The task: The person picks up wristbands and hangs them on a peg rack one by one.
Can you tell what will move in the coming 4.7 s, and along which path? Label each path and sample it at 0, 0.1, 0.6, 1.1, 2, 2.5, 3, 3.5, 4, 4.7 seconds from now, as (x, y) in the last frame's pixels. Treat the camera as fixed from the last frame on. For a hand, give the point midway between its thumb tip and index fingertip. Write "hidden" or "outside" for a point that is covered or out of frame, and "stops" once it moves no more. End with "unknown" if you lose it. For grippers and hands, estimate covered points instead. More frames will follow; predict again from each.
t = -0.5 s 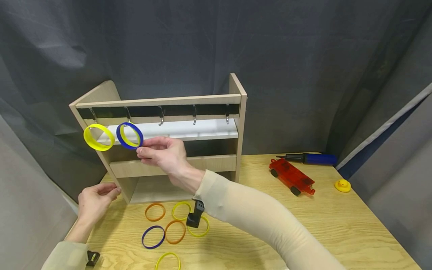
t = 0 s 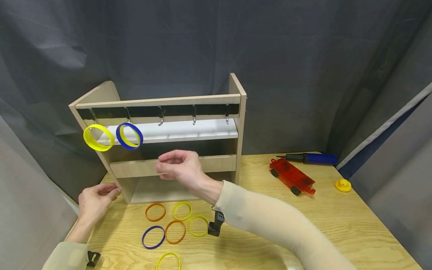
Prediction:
yellow wristband: (198, 226) (198, 226) (198, 226) (198, 226) (199, 226) (198, 227) (198, 227) (199, 227) (196, 221) (183, 184)
right hand: (165, 163) (170, 167) (194, 187) (212, 203) (209, 217) (209, 217) (209, 216) (209, 216) (206, 209) (198, 175)

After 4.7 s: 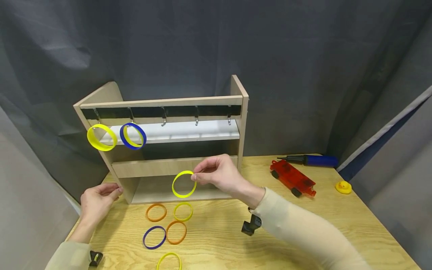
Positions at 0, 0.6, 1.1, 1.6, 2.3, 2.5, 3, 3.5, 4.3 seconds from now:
yellow wristband: (184, 184) (173, 147) (169, 130) (167, 136) stops
right hand: (200, 175) (193, 144) (189, 136) (185, 143) (193, 157) (196, 170) (201, 202) (198, 208) (198, 208)

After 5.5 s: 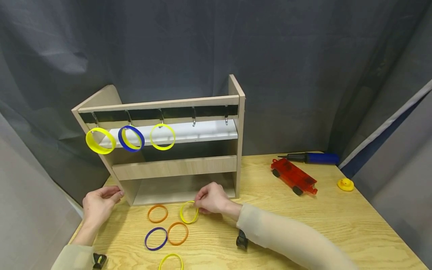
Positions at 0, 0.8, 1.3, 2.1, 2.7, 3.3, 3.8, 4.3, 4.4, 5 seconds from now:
yellow wristband: (189, 212) (190, 210) (182, 204) (169, 149) (164, 133) (161, 137) stops
right hand: (202, 203) (205, 201) (199, 194) (192, 146) (183, 137) (177, 148) (185, 154) (194, 180) (194, 184) (194, 210)

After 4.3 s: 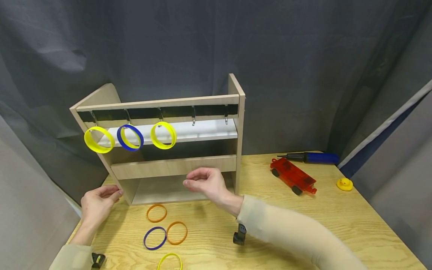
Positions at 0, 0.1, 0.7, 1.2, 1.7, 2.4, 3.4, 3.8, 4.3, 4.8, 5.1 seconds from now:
orange wristband: (177, 233) (177, 233) (177, 233) (177, 234) (177, 233) (178, 234) (186, 214) (187, 179) (193, 132) (197, 132) (198, 133)
right hand: (193, 179) (194, 183) (194, 209) (189, 220) (189, 223) (190, 222) (199, 202) (205, 171) (215, 135) (215, 139) (215, 142)

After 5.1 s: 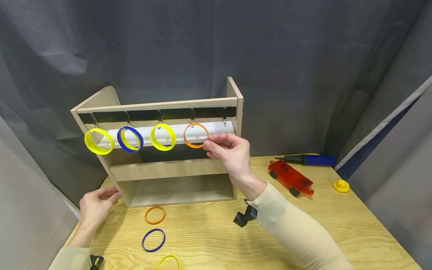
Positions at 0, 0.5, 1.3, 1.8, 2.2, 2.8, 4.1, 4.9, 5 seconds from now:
yellow wristband: (168, 265) (168, 265) (168, 265) (169, 265) (169, 265) (169, 262) (182, 158) (195, 134) (195, 134)
right hand: (213, 143) (199, 180) (181, 249) (180, 253) (180, 253) (179, 250) (200, 156) (212, 137) (211, 139)

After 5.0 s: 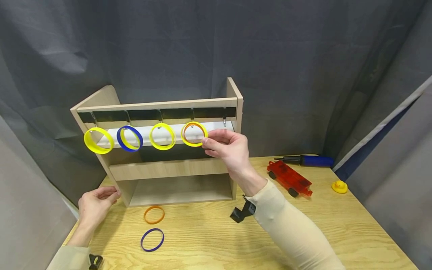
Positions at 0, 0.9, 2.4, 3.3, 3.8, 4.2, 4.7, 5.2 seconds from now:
blue wristband: (152, 240) (152, 240) (152, 240) (156, 240) (175, 230) (202, 204) (221, 158) (229, 132)
right hand: (211, 139) (207, 152) (165, 230) (169, 227) (185, 217) (213, 194) (237, 150) (245, 132)

